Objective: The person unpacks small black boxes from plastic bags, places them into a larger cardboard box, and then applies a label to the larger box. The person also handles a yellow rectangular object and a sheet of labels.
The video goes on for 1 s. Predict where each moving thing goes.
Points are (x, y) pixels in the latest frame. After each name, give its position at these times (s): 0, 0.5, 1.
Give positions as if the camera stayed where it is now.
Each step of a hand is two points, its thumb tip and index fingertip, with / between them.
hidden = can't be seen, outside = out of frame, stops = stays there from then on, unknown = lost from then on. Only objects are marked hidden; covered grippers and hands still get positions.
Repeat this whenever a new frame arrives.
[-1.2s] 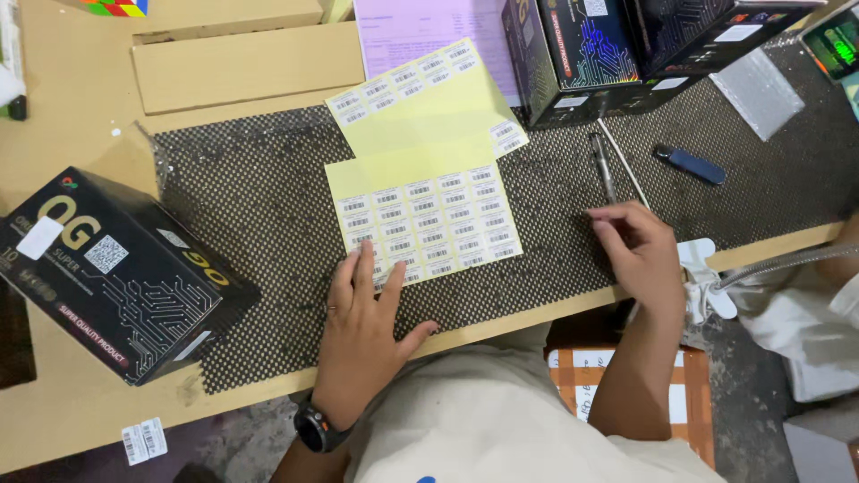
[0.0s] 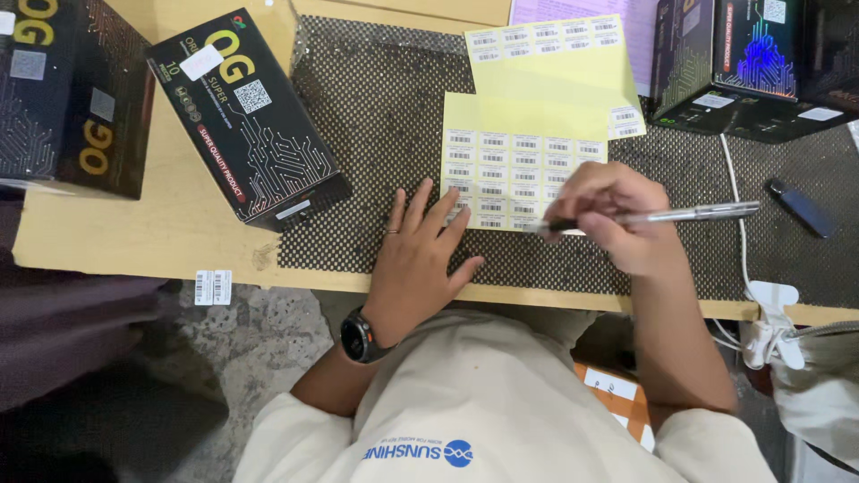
clear and black pen: (647, 217) (550, 150) (549, 146)
right hand: (577, 226)/(569, 211) (478, 183)/(480, 168) (474, 182)/(481, 170)

